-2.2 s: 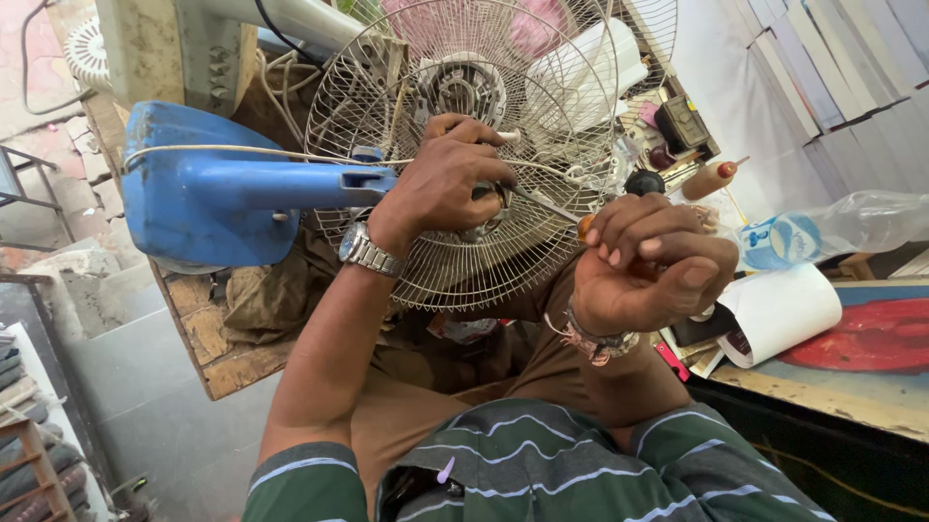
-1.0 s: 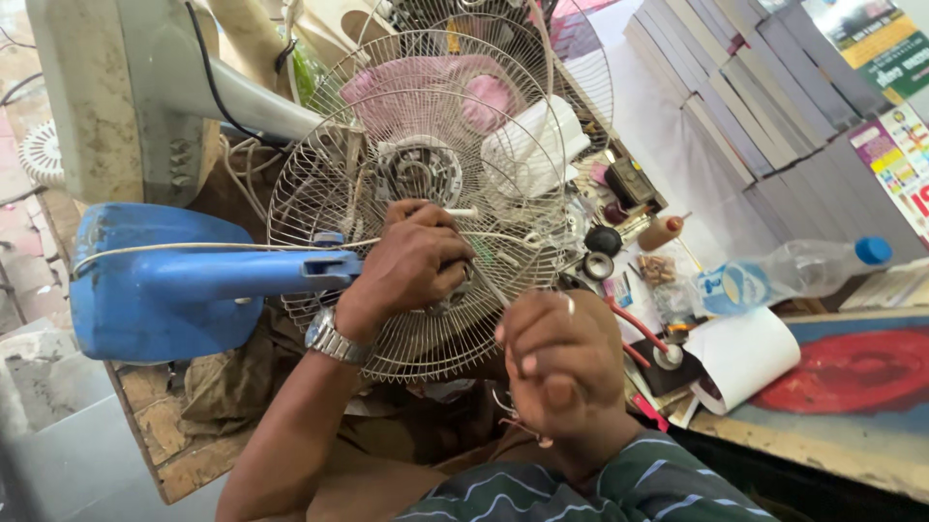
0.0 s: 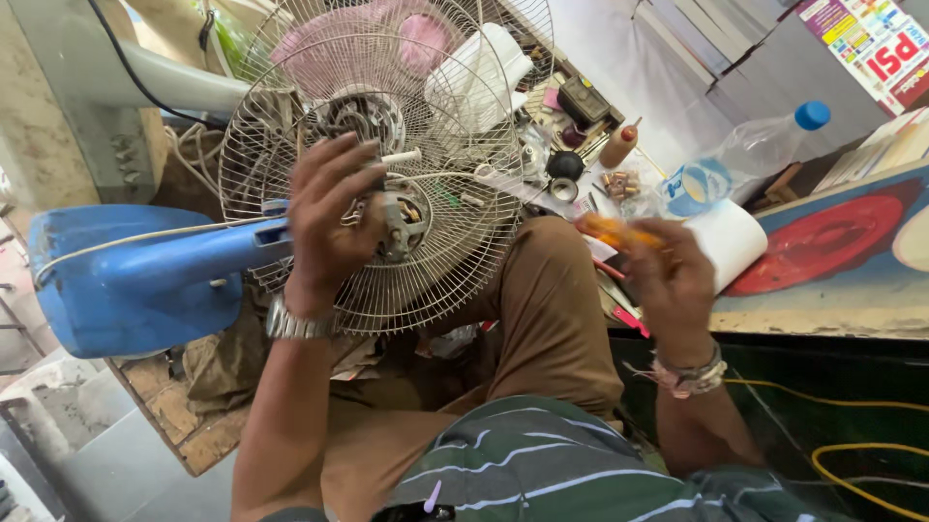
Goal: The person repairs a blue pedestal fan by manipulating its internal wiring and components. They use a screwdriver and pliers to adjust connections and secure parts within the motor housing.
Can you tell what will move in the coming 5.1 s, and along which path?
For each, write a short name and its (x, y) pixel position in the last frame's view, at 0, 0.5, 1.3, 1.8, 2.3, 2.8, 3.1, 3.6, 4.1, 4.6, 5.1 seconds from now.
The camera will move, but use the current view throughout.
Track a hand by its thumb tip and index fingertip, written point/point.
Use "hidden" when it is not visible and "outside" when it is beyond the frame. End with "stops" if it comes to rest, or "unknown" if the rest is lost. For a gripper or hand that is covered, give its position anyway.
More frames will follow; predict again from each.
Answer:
orange-handled screwdriver: (588, 223) (603, 177) (578, 184) (578, 178) (589, 185) stops
red screwdriver with green cap: hidden hidden (235, 441) (235, 441) (235, 441) (235, 441) (235, 441) (286, 425) (334, 410) (378, 396) (560, 494)
left hand: (373, 193)/(381, 173) (192, 390)/(140, 412) (153, 397)/(102, 427) (160, 393)/(112, 421) (158, 387)/(110, 424) (165, 396)/(119, 424) (175, 392)/(121, 427) (177, 390)/(108, 434) (179, 395)/(108, 437) (286, 374)/(233, 377) (525, 489)/(542, 466)
right hand: (634, 240)/(637, 221) (612, 199)/(614, 183) (488, 222)/(479, 221) (489, 218)/(481, 218) (489, 222)/(482, 220) (482, 263)/(465, 260) (384, 460)/(351, 457) (320, 439)/(323, 428) (330, 434)/(323, 427) (400, 379)/(377, 369) (731, 518)/(670, 505)

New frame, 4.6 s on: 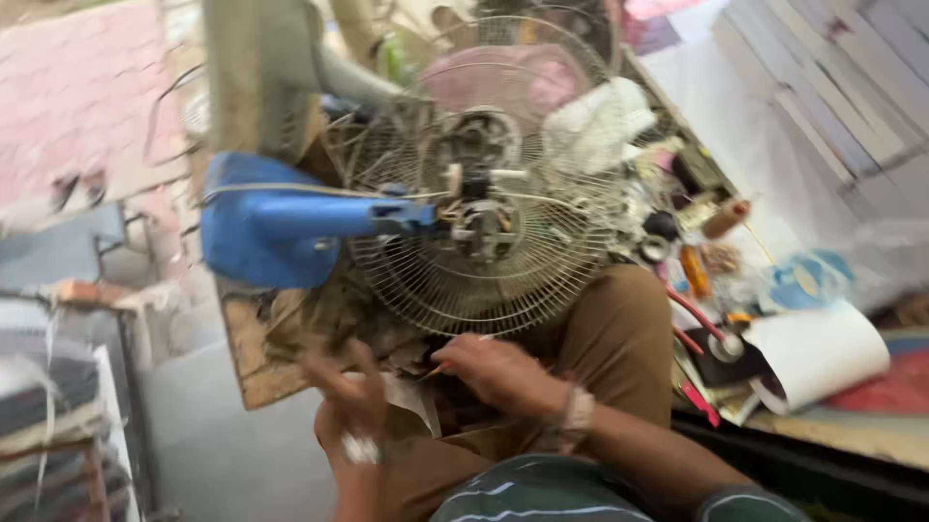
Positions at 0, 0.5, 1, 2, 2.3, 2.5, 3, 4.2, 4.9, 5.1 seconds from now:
red screwdriver with green cap: (438, 370) (596, 494) (515, 299) (678, 300) (682, 302) (677, 301) (687, 302) (715, 300) (696, 291) (698, 292)
red-handled pliers: (679, 304) (679, 304) (669, 305) (751, 318) (800, 304) (841, 316) (845, 322) (855, 397) (851, 386) (851, 385)
left hand: (358, 331)/(316, 318) (551, 497)/(574, 482) (504, 320)/(513, 290) (706, 328)/(692, 287) (708, 332)/(684, 292) (707, 331)/(681, 291) (709, 334)/(683, 296) (733, 344)/(694, 302) (720, 325)/(687, 287) (720, 325)/(689, 286)
right hand: (452, 370)/(435, 354) outside (671, 333)/(666, 309) (724, 348)/(753, 308) (737, 343)/(796, 305) (762, 347)/(799, 312) (766, 348)/(814, 314) (755, 380)/(820, 367) (754, 375)/(811, 364) (755, 373)/(813, 360)

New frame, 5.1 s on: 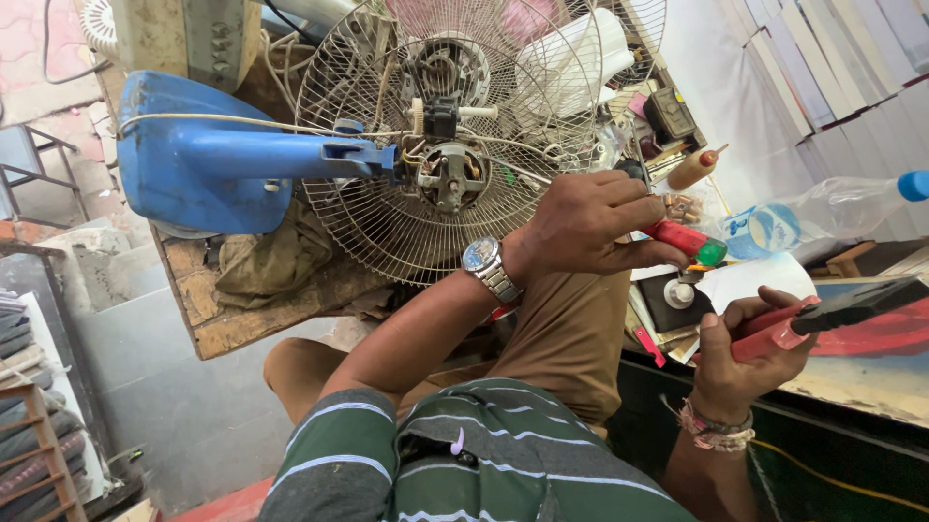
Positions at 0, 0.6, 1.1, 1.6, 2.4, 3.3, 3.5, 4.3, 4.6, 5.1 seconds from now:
red screwdriver with green cap: (647, 228) (665, 226) (661, 229) (648, 221) (726, 228) (659, 188) (662, 187) (684, 167) (690, 194) (669, 174)
red-handled pliers: (800, 320) (706, 298) (838, 342) (841, 339) (894, 344) (855, 312) (859, 310) (864, 255) (842, 271) (839, 268)
left hand: (677, 264)/(649, 222) (708, 263)/(690, 215) (689, 267)/(679, 216) (679, 259)/(654, 217) (750, 256)/(750, 187) (703, 227)/(679, 187) (703, 224)/(672, 189) (739, 209)/(689, 187) (753, 230)/(697, 197) (734, 207)/(683, 182)
right hand: (709, 310)/(767, 297) (729, 342)/(802, 325) (732, 320)/(797, 306) (738, 321)/(806, 301) (778, 340)/(845, 322) (749, 312)/(807, 290) (746, 312)/(802, 291) (759, 285)/(805, 250) (742, 301)/(789, 263) (740, 303)/(786, 263)

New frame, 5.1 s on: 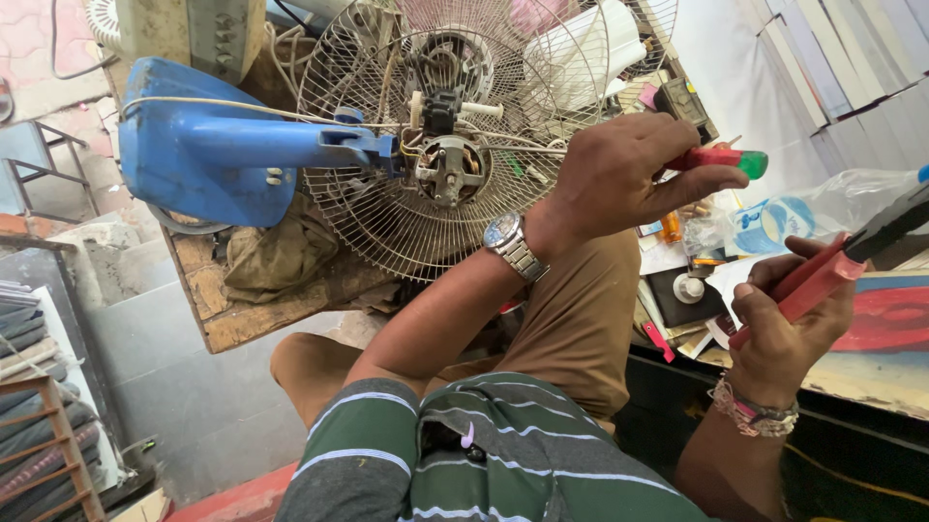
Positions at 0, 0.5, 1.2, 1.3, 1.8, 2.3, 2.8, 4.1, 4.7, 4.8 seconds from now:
orange-handled screwdriver: (669, 222) (669, 222) (669, 222) (669, 222) (669, 222) (669, 222) (669, 222) (669, 222) (645, 186) (633, 189)
red screwdriver with green cap: (669, 158) (667, 134) (659, 116) (658, 115) (653, 107) (630, 87) (702, 222) hidden hidden hidden
red-handled pliers: (845, 255) (854, 254) (874, 252) (874, 252) (875, 250) outside (803, 214) (660, 242) (632, 234) (632, 234)
left hand: (735, 191)/(683, 166) (737, 162)/(688, 139) (735, 140)/(679, 125) (736, 137)/(675, 125) (733, 121)/(678, 111) (696, 94)/(674, 80) (745, 257)/(706, 218) (642, 262)/(635, 257) (536, 276)/(556, 259) (490, 237)/(506, 214)
right hand: (742, 291)/(791, 250) (750, 287)/(801, 247) (760, 287)/(816, 249) (762, 287)/(816, 249) (761, 288)/(817, 251) (763, 246)/(819, 203) (726, 261)/(772, 215) (676, 273)/(673, 247) (647, 218)/(672, 201) (646, 216)/(668, 198)

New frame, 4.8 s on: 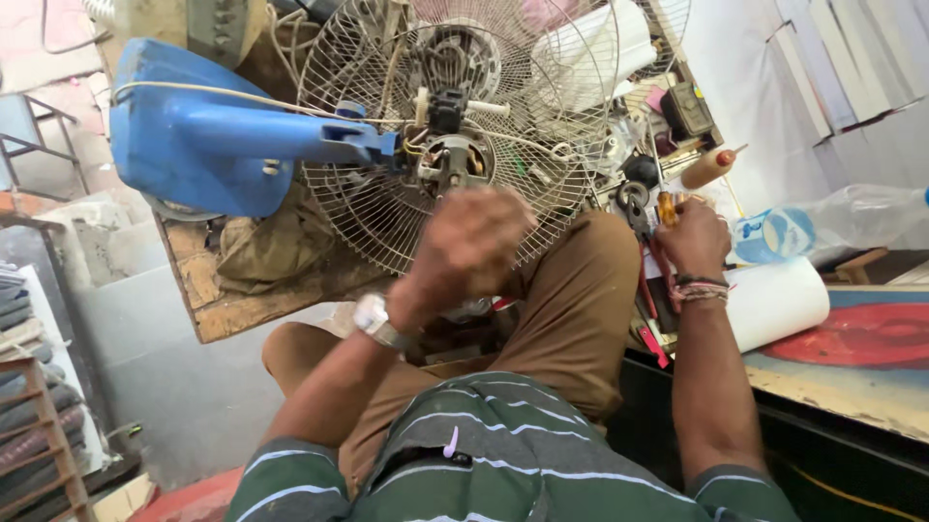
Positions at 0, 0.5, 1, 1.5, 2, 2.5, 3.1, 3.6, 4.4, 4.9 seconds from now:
orange-handled screwdriver: (665, 197) (626, 217) (510, 235) (497, 224) (475, 224) (487, 220) (481, 209) (461, 221) (400, 234) (448, 222)
left hand: (508, 240)/(527, 217) (472, 219)/(497, 137) (469, 212)/(495, 165) (468, 211)/(487, 163) (467, 211)/(485, 167) (477, 213)/(484, 156) (469, 205)/(494, 154) (470, 204)/(490, 162) (472, 207)/(484, 154) (474, 210)/(484, 156)
right hand: (655, 226)/(677, 210) (679, 220)/(749, 196) (595, 232)/(650, 205) (576, 223)/(628, 189) (552, 220)/(581, 192) (533, 206)/(495, 179) (595, 233)/(585, 199) (583, 232)/(580, 210) (485, 295)/(467, 267) (511, 247)/(491, 221)

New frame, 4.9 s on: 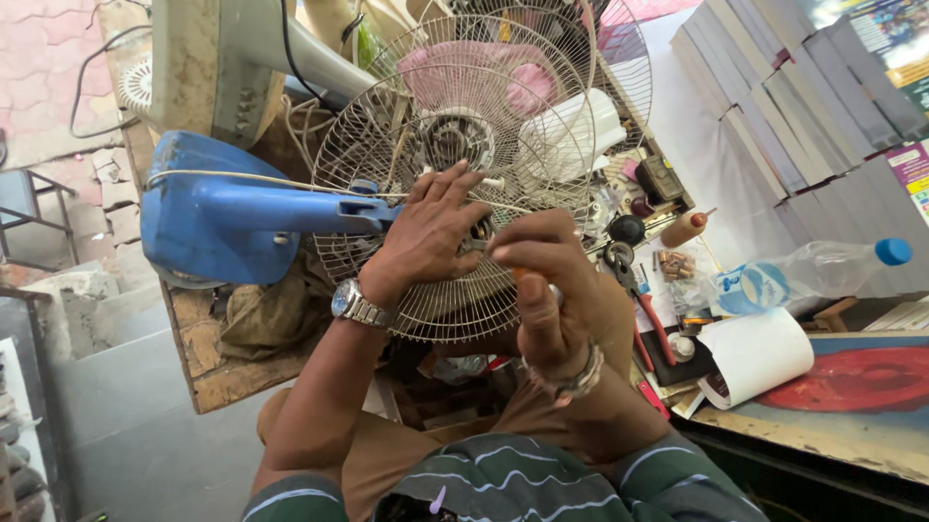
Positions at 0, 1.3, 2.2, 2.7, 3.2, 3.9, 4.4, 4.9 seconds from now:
orange-handled screwdriver: (515, 267) (500, 274) (564, 266) (531, 247) (517, 266) (495, 253) (504, 252) (507, 273)
left hand: (478, 259)/(487, 210) (482, 269)/(490, 218) (476, 254)/(493, 193) (474, 254)/(490, 213) (474, 255)/(485, 210) stops
right hand: (534, 290)/(511, 268) (488, 305)/(482, 295) (665, 325)/(628, 296) (600, 279)/(581, 259) (559, 283)/(532, 272) (502, 273)/(493, 270) (522, 257)/(503, 252) (498, 303)/(500, 289)

